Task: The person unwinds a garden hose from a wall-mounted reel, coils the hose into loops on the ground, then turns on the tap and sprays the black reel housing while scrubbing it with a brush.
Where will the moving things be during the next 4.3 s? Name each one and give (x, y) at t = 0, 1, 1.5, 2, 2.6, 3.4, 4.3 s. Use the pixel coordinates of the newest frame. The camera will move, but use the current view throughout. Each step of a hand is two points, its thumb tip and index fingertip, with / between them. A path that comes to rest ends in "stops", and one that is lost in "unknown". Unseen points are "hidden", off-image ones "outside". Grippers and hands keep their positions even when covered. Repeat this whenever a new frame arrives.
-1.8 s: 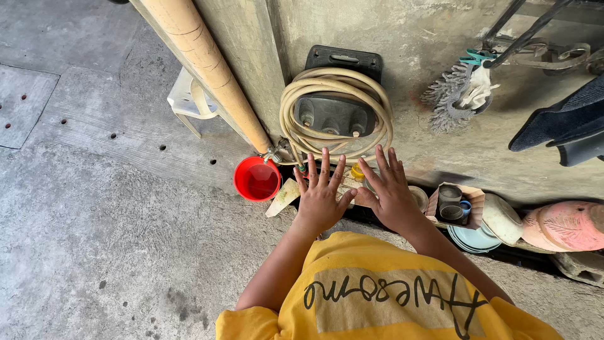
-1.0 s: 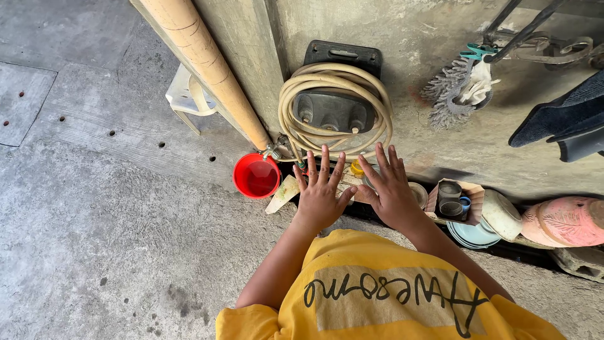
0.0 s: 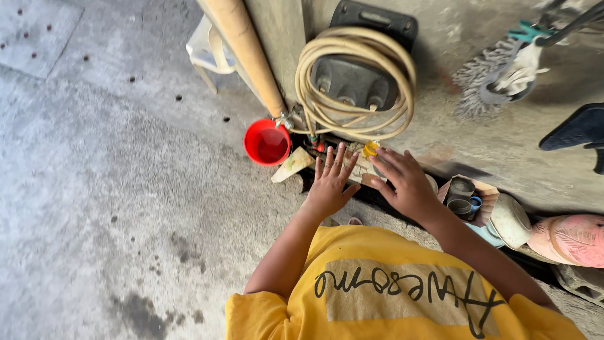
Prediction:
beige garden hose with red spray nozzle: (355, 52) (366, 88) (371, 95) (322, 89) (343, 121) (349, 146) (360, 151)
left hand: (360, 187)/(356, 154) (305, 140)/(302, 120) (307, 137)/(304, 118) (308, 130)/(302, 109) (303, 140)/(304, 125) (317, 194)/(312, 191) (230, 220)/(250, 223)
right hand: (373, 182)/(372, 157) (326, 92)/(326, 83) (336, 99)/(336, 98) (342, 97)/(344, 86) (368, 134)/(390, 128) (385, 157)/(386, 160) (323, 250)/(321, 250)

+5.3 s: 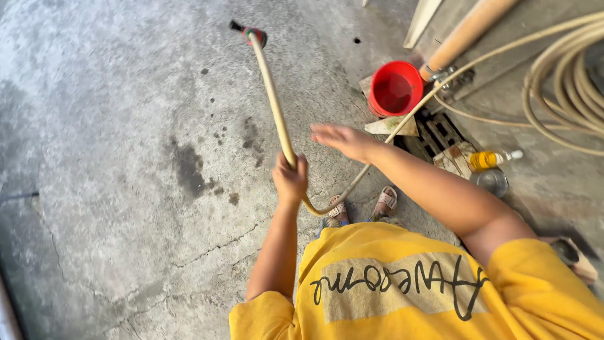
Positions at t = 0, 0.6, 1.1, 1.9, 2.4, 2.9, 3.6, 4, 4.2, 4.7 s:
beige garden hose with red spray nozzle: (411, 115) (361, 167) (362, 147) (365, 136) (358, 142) (324, 137) (349, 159) (402, 128) (402, 128) (539, 18)
left hand: (301, 155)/(296, 163) (240, 160)/(238, 153) (261, 196)/(255, 193) (280, 184)/(268, 182) (283, 170)/(273, 171) (298, 189)/(287, 181) (309, 184)/(304, 173) (330, 169)/(332, 149) (350, 149)/(357, 126) (407, 107)/(413, 82)
right hand: (322, 140)/(315, 129) (286, 203)/(273, 180) (352, 204)/(346, 192) (363, 202)/(359, 197) (325, 198)/(323, 188) (289, 167)/(279, 154) (310, 185)/(300, 174) (371, 150)/(366, 137) (437, 114)/(436, 98) outside

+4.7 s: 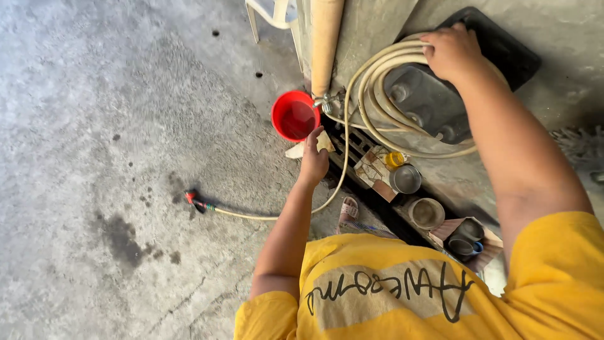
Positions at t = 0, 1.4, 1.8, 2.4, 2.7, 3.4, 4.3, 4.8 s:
beige garden hose with red spray nozzle: (377, 90) (390, 57) (404, 61) (395, 33) (380, 92) (378, 172) (354, 157) (334, 191)
left hand: (323, 153)/(322, 130) (336, 130)/(337, 112) (336, 123)/(338, 105) (368, 95)/(364, 61) (375, 122)/(377, 111) (220, 176)/(212, 174) (232, 215)/(235, 201) (262, 193)/(261, 177)
right hand: (426, 47)/(424, 40) (419, 26)/(420, 26) (433, 44)/(431, 46) (434, 69)/(435, 68) (391, 126)/(389, 112) (428, 97)/(438, 77) (489, 75)/(504, 62) (369, 184)/(367, 167)

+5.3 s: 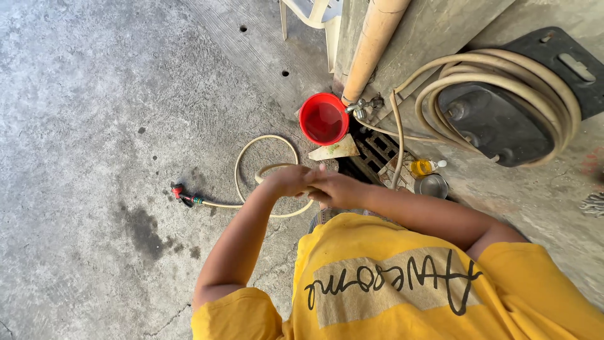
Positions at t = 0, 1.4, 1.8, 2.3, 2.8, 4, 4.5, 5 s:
beige garden hose with red spray nozzle: (398, 151) (361, 128) (347, 107) (341, 147) (299, 122) (309, 170) (316, 186) (288, 168)
left hand: (320, 183)/(320, 179) (234, 206)/(222, 197) (326, 125)/(295, 113) (290, 97)/(282, 88) (277, 127)/(274, 132) (308, 174)/(310, 175) (317, 190)/(313, 189) (286, 172)/(285, 171)
right hand: (310, 194)/(301, 189) (510, 102)/(526, 101) (407, 139)/(406, 135) (345, 145)/(336, 169) (316, 133)/(325, 125) (316, 169)/(314, 175) (322, 185)/(322, 191) (293, 165)/(297, 175)

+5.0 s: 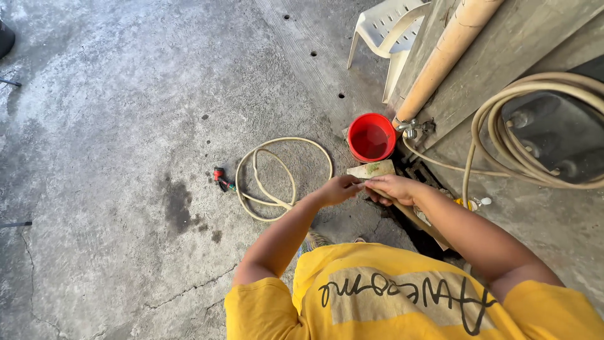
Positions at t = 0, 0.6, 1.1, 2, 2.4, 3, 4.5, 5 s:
beige garden hose with red spray nozzle: (362, 184) (308, 185) (269, 223) (274, 235) (276, 233) (276, 192) (279, 200) (295, 211)
left hand: (362, 186)/(359, 187) (305, 186)/(305, 188) (265, 222)/(269, 222) (269, 237)/(270, 237) (273, 233)/(275, 233) (269, 192)/(272, 194) (269, 204)/(274, 190) (247, 188)/(253, 175)
right hand: (368, 183)/(369, 193) (313, 186)/(313, 193) (270, 225)/(271, 230) (279, 238)/(280, 240) (279, 232)/(282, 241) (284, 194)/(282, 202) (278, 215)/(289, 203) (332, 229)/(336, 223)

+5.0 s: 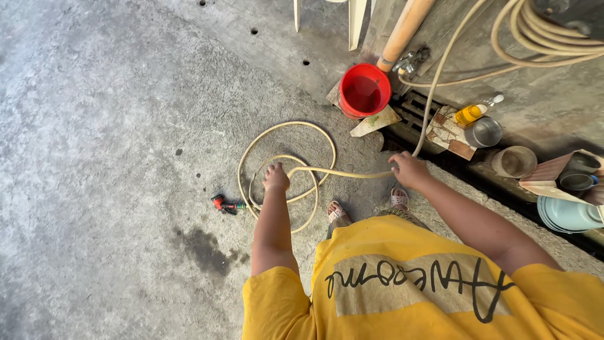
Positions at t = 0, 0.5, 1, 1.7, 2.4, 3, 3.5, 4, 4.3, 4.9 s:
beige garden hose with red spray nozzle: (344, 174) (394, 161) (456, 54) (453, 16) (475, 37) (408, 127) (370, 168) (361, 168) (403, 110) (358, 74)
left hand: (282, 178)/(280, 163) (345, 128)/(346, 112) (430, 37)/(424, 15) outside (453, 47)/(445, 44) (373, 120)/(362, 125) (287, 162)/(280, 164) (306, 141)/(304, 130) (402, 91)/(382, 91) (367, 91)/(366, 98)
right hand: (392, 171)/(391, 163) (423, 119)/(425, 110) outside outside (581, 20)/outside (458, 123)/(464, 123) (409, 162)/(407, 157) (372, 170)/(377, 164) (360, 173)/(357, 166) outside

